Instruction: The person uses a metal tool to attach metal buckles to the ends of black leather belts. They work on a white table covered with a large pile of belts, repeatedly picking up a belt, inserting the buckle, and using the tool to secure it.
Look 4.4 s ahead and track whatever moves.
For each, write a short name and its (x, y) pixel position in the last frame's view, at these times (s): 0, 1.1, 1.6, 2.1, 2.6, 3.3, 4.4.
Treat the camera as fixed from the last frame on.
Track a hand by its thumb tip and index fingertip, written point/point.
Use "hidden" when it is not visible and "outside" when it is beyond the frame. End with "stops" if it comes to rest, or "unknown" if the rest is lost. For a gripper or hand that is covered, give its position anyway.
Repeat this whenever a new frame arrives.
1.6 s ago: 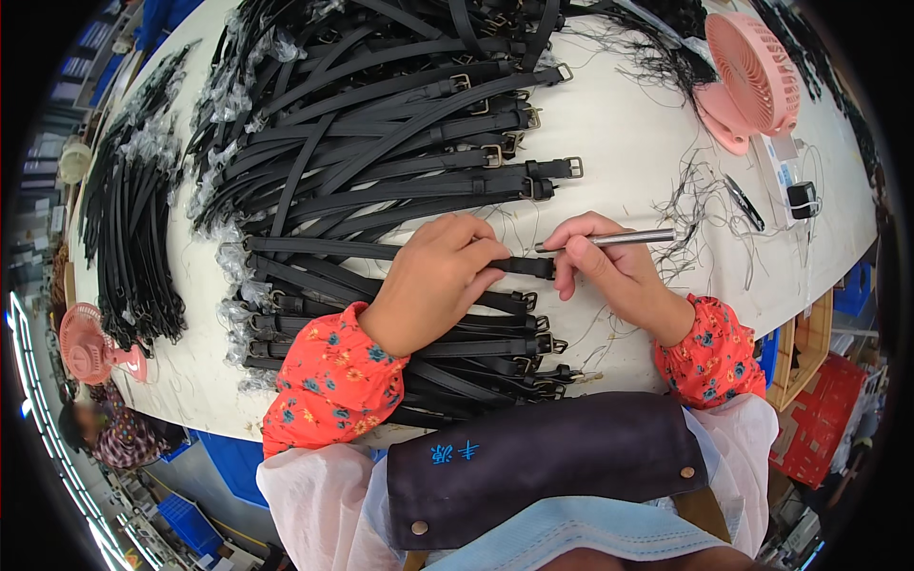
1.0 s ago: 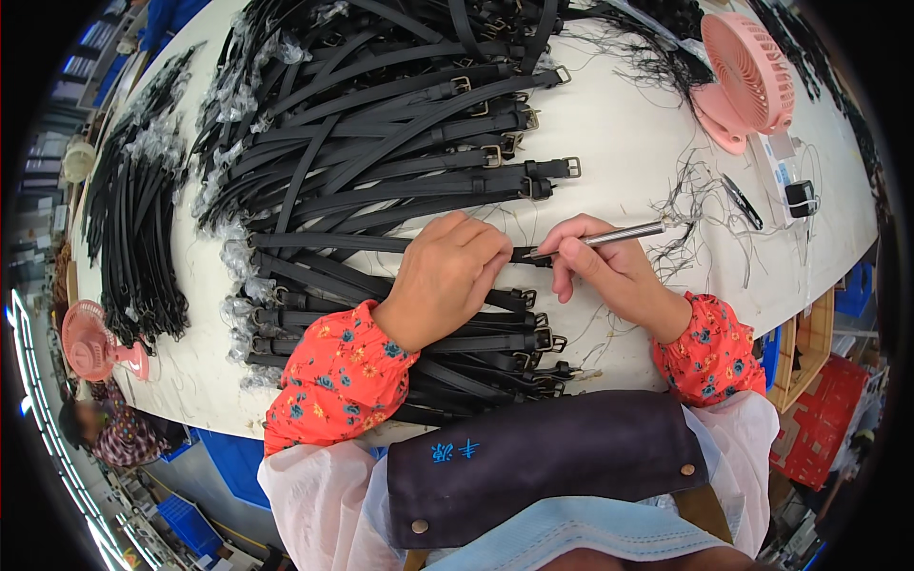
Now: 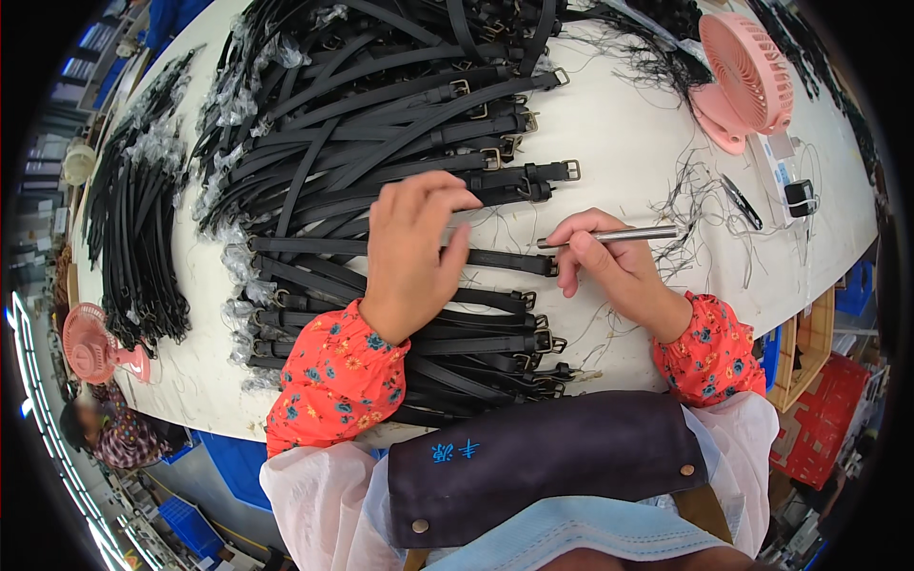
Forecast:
pen-shaped metal tool: (607, 237) (616, 230) (594, 246) stops
left hand: (462, 225)/(470, 207) (505, 282)/(514, 260) (503, 267)/(505, 259) (503, 265)/(504, 258) (503, 263)/(511, 247) (485, 248)/(492, 234) (506, 261)/(506, 256)
right hand: (576, 238)/(551, 243) (583, 227)/(557, 232) (558, 253)/(543, 267) stops

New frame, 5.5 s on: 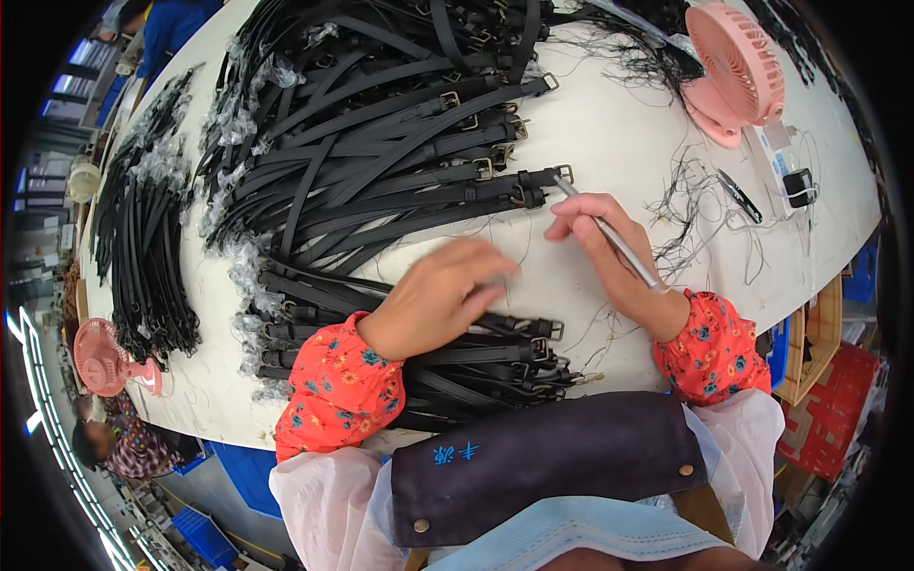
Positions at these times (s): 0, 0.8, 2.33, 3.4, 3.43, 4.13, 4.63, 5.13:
pen-shaped metal tool: (606, 230) (601, 232) (584, 237) (591, 232) (591, 232) (588, 235) (588, 234) (603, 229)
left hand: (491, 299)/(507, 281) (506, 282)/(526, 261) (503, 257)/(502, 253) (513, 269)/(514, 260) (513, 269)/(514, 261) (508, 265)/(506, 259) (510, 269)/(508, 265) (496, 278)/(503, 258)
right hand: (577, 223)/(556, 211) (575, 223)/(546, 211) (553, 244)/(551, 281) (559, 233)/(546, 262) (560, 233)/(546, 262) (556, 239)/(549, 272) (554, 239)/(547, 271) (572, 230)/(549, 245)

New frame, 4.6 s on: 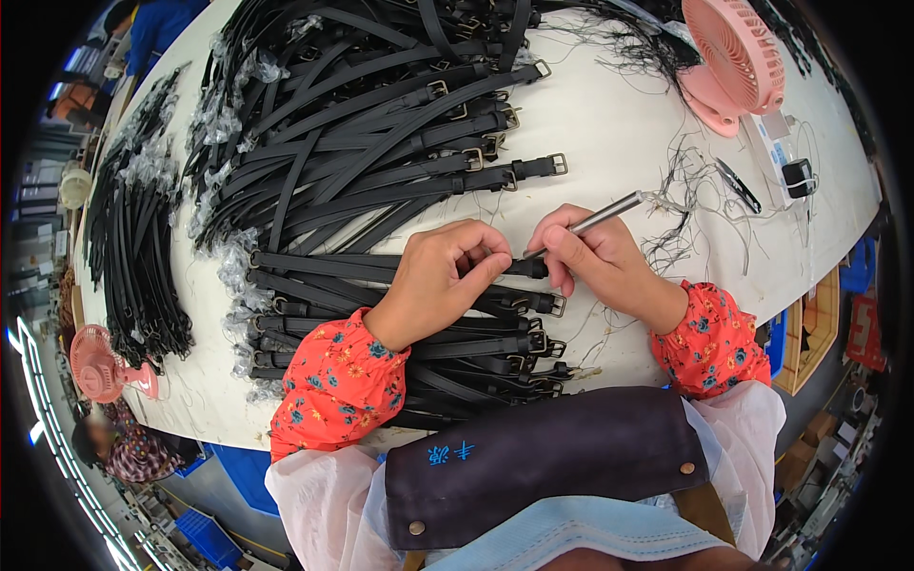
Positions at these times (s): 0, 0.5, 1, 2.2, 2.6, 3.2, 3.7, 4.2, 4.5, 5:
pen-shaped metal tool: (583, 226) (598, 220) (580, 242) (593, 223) (588, 228) (591, 227) (587, 228) (593, 228) (610, 215) (618, 214)
black leather belt with buckle: (397, 261) (399, 261) (398, 246) (398, 254) (399, 253) (398, 254) (398, 254) (398, 258) (393, 304) (398, 273)
black leather belt with buckle: (400, 194) (400, 194) (400, 194) (400, 194) (400, 194) (400, 194) (400, 194) (400, 194) (400, 194) (399, 219)
black leather belt with buckle: (426, 183) (426, 183) (426, 183) (426, 183) (426, 183) (426, 183) (426, 183) (426, 183) (426, 183) (425, 209)
left hand: (503, 262)/(501, 258) (489, 271)/(495, 252) (483, 272)/(491, 263) (496, 257)/(497, 252) (496, 255)/(496, 250) (496, 252)/(497, 242) (496, 249)/(493, 243) (496, 249)/(494, 240) (496, 336)/(494, 336) (440, 222)/(449, 208)
right hand: (548, 231)/(541, 264) (566, 222)/(543, 237) (550, 244)/(527, 231) (562, 221)/(540, 243) (555, 228)/(535, 248) (558, 226)/(538, 245) (555, 227)/(534, 244) (564, 225)/(540, 239) (585, 210)/(553, 214) (589, 209)/(557, 198)

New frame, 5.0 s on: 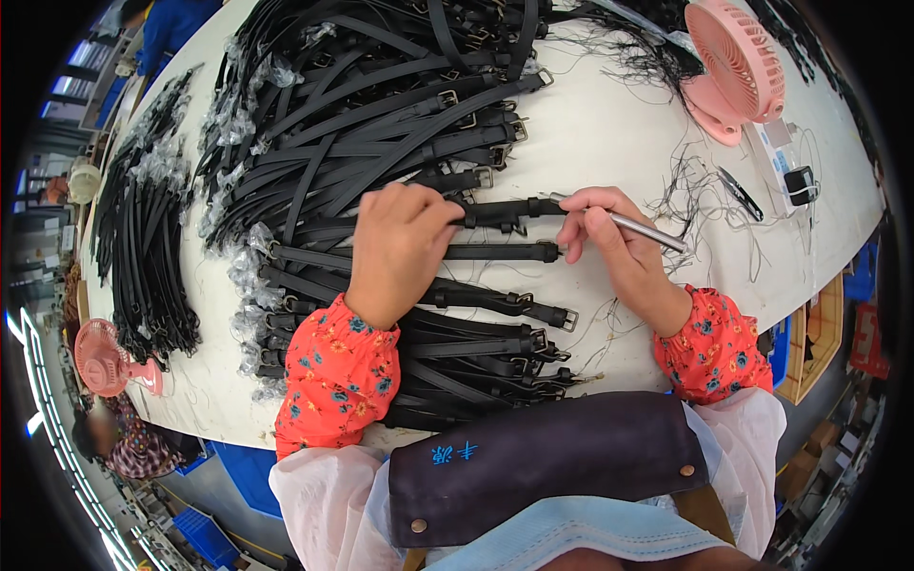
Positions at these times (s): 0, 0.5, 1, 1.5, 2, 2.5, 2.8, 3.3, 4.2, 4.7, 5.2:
pen-shaped metal tool: (621, 221) (598, 240) (583, 253) (559, 263) (562, 264) (566, 258) (568, 258) (571, 259) (600, 236) stops
black leather belt with buckle: (408, 224) (413, 253) (409, 249) (421, 249) (412, 245) stops
left hand: (448, 227)/(458, 214) (493, 268)/(496, 246) (506, 275)/(509, 242) (430, 263)/(436, 229) (493, 269)/(498, 257) (490, 261)/(495, 253) (498, 256)/(498, 241) (494, 254)/(498, 249) (503, 249)/(501, 240) (505, 248)/(501, 239) (498, 237)/(495, 231)
right hand: (593, 216)/(562, 205) (570, 238)/(546, 224) (548, 261)/(538, 235) (541, 269)/(529, 250) (550, 264)/(536, 250) (550, 258)/(539, 241) (549, 259)/(538, 242) (550, 261)/(542, 242) (571, 237)/(549, 243) stops

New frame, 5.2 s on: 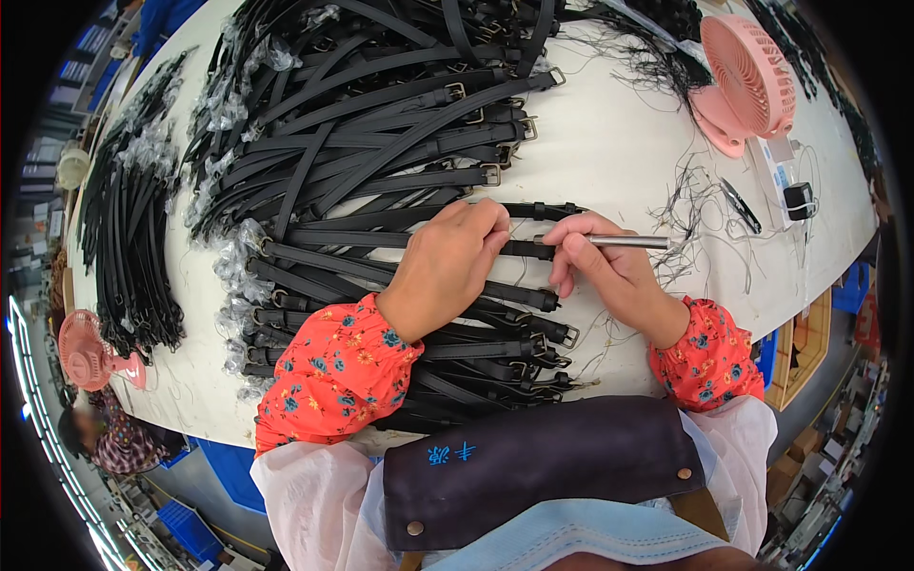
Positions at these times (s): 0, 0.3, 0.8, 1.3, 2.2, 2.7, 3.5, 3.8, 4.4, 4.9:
pen-shaped metal tool: (600, 241) (598, 244) (599, 244) (610, 241) (634, 220) (606, 239) (624, 235) (606, 240) (594, 243) (597, 239)
left hand: (498, 238)/(496, 231) (498, 236)/(496, 230) (497, 237)/(495, 230) (489, 252)/(493, 236) (516, 274)/(525, 245) (511, 261)/(504, 252) (517, 274)/(516, 261) (507, 255)/(503, 251) stops
right hand: (570, 241)/(545, 242) (567, 243)/(543, 245) (566, 244)/(542, 246) (579, 240)/(553, 234) (619, 208)/(579, 199) (587, 230)/(559, 259) (604, 227)/(571, 249) (579, 237)/(554, 259) (568, 243)/(544, 260) (570, 238)/(547, 255)

